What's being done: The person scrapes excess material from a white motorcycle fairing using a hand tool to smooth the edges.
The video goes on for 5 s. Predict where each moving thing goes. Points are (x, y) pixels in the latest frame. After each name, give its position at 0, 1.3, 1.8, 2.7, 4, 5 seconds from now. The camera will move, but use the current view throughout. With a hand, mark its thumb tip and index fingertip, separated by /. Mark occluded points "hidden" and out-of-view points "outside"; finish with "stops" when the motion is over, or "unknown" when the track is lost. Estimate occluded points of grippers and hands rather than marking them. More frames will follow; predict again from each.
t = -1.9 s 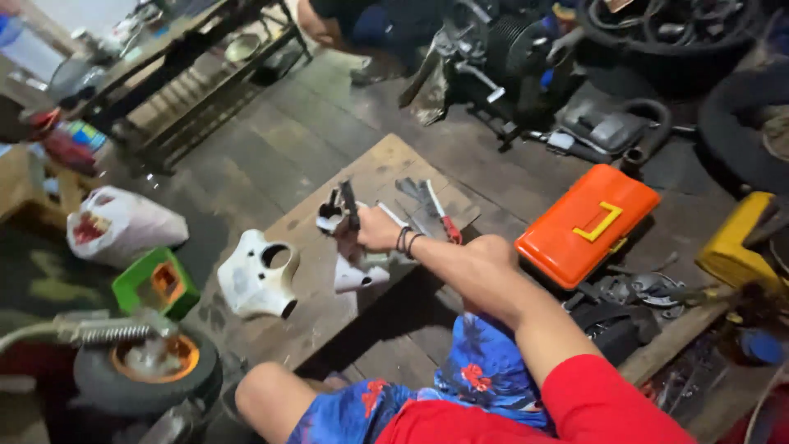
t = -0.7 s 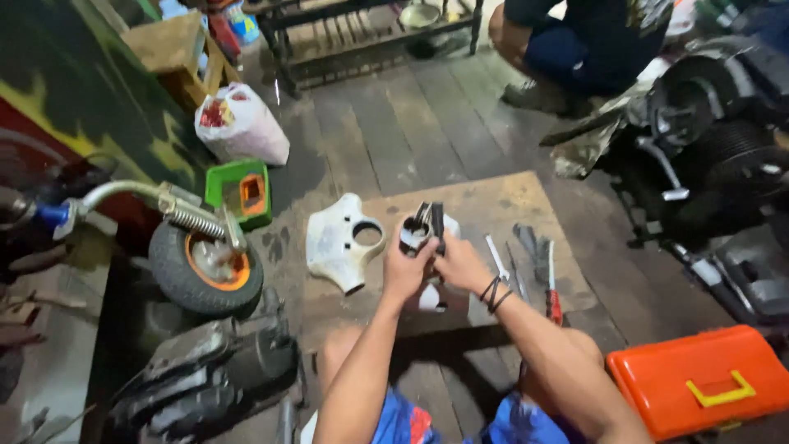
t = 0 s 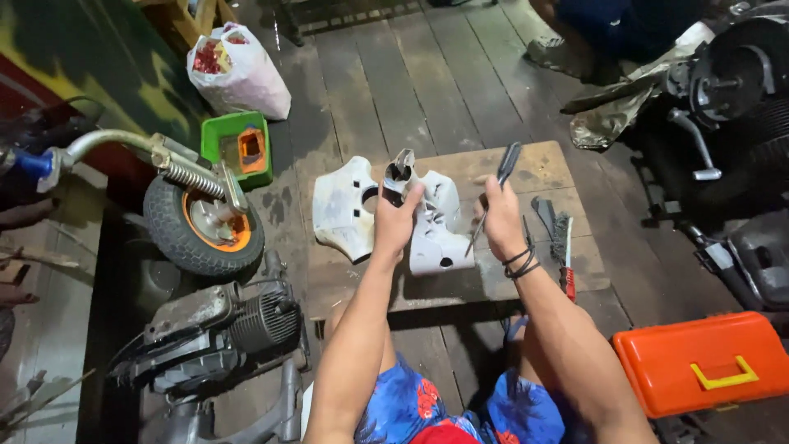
white handlebar fairing with tubular ends: (430, 220) (435, 205) stops
black-handled scraping tool: (496, 191) (483, 173) (491, 174) (479, 185) (478, 186) (469, 185)
left hand: (428, 187)/(401, 171) (434, 173)/(411, 156) (425, 171)/(402, 155) (424, 173)/(408, 161) (418, 168)/(401, 155) (434, 172)/(405, 157)
right hand: (492, 178)/(477, 183) (455, 176)/(456, 174) (462, 172)/(464, 174) (452, 183)/(456, 186) (450, 183)/(454, 182) (446, 186)/(452, 187)

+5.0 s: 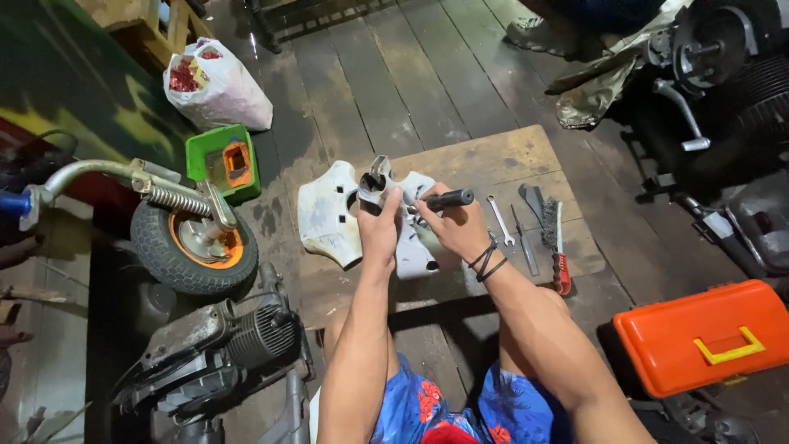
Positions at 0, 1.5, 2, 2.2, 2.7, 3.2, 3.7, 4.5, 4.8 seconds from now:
black-handled scraping tool: (439, 201) (450, 197) (445, 199) (444, 198) (451, 191) stops

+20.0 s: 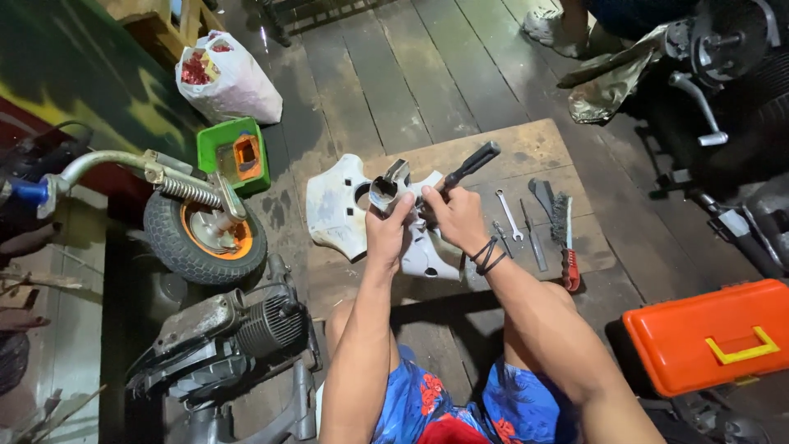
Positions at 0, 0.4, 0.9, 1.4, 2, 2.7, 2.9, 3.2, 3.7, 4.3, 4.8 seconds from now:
black-handled scraping tool: (459, 174) (449, 179) (454, 176) (455, 182) (455, 203) (451, 202) (453, 203) (453, 205) (447, 205) (451, 204) (455, 206)
left hand: (417, 200)/(398, 186) (417, 200)/(398, 186) (413, 198)/(393, 186) (410, 195)/(387, 185) (405, 191)/(381, 180) stops
right hand: (425, 187)/(438, 214) (425, 187)/(442, 220) (420, 190)/(427, 213) (420, 194)/(420, 203) (416, 206)/(427, 211) (411, 204)/(420, 209) (410, 201)/(419, 208) (410, 201)/(419, 206) (411, 202)/(420, 208) (410, 200)/(417, 203) (412, 200)/(417, 201)

